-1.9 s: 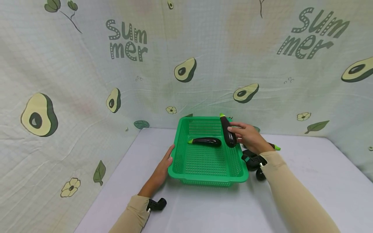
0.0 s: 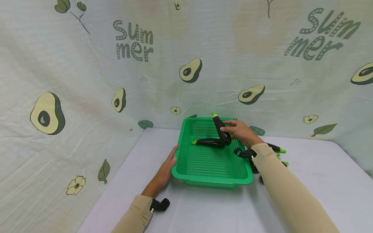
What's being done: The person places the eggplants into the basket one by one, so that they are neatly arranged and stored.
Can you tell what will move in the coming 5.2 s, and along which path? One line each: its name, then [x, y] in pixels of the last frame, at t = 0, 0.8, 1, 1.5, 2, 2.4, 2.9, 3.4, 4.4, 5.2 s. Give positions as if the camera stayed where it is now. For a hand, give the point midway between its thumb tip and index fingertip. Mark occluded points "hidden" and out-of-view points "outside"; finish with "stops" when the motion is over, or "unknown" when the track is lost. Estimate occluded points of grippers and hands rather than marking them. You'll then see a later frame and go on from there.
dark purple eggplant with green stem: [221, 130] [214, 133] [213, 134] [211, 137] [211, 138] [210, 139] [209, 139] [209, 141] [209, 147] [209, 147]
right hand: [223, 126] [215, 132] [214, 134] [212, 138] [212, 139] [211, 139] [211, 140] [210, 141] [211, 138] [230, 131]

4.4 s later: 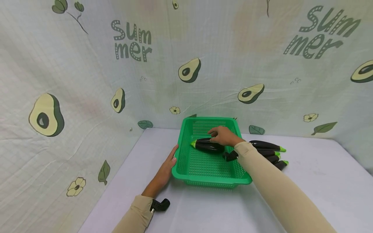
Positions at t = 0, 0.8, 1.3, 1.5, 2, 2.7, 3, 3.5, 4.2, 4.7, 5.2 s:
right hand: [211, 138] [230, 130] [248, 132] [254, 135] [269, 146] [284, 157] [287, 161] [286, 163] [283, 162] stops

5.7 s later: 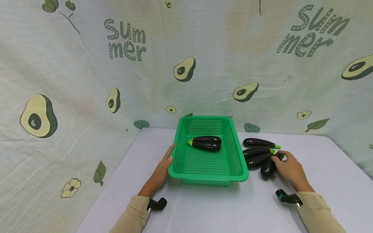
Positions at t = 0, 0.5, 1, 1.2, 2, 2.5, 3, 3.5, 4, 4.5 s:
dark purple eggplant with green stem: [270, 166] [270, 164] [271, 161] [271, 161] [269, 160] [266, 157] [265, 156] [261, 152] [258, 148] [251, 141]
right hand: [281, 155] [280, 153] [281, 151] [280, 151] [277, 149] [273, 147] [272, 146] [269, 143] [266, 137] [259, 131]

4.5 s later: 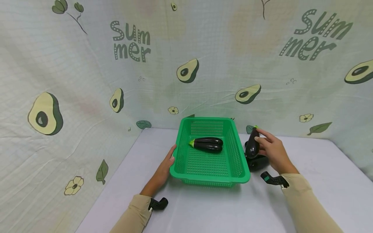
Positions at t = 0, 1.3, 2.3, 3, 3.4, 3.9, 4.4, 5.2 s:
dark purple eggplant with green stem: [253, 143] [230, 137] [222, 138] [215, 138] [214, 139] [211, 140] [209, 142] [207, 144]
right hand: [261, 133] [234, 129] [224, 129] [216, 132] [213, 134] [210, 137] [207, 140] [206, 145]

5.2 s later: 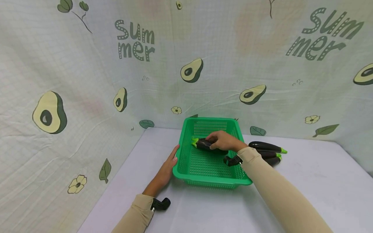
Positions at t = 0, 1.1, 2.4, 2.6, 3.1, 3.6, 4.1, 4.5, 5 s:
dark purple eggplant with green stem: [210, 145] [210, 149] [213, 152] stops
right hand: [209, 145] [210, 148] [222, 137] [229, 136] [247, 139] [257, 146] [266, 149] [272, 152] [284, 155]

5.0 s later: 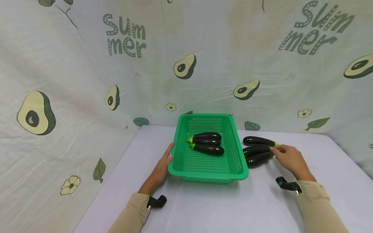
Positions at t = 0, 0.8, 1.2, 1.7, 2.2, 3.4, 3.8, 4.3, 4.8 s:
dark purple eggplant with green stem: [259, 159] [259, 160] [259, 159] [260, 163] [264, 163] [272, 158] [273, 154] [272, 153] [270, 151]
right hand: [277, 150] [273, 161] [270, 161] [270, 161] [273, 162] [279, 158] [280, 153] [278, 150] [277, 149]

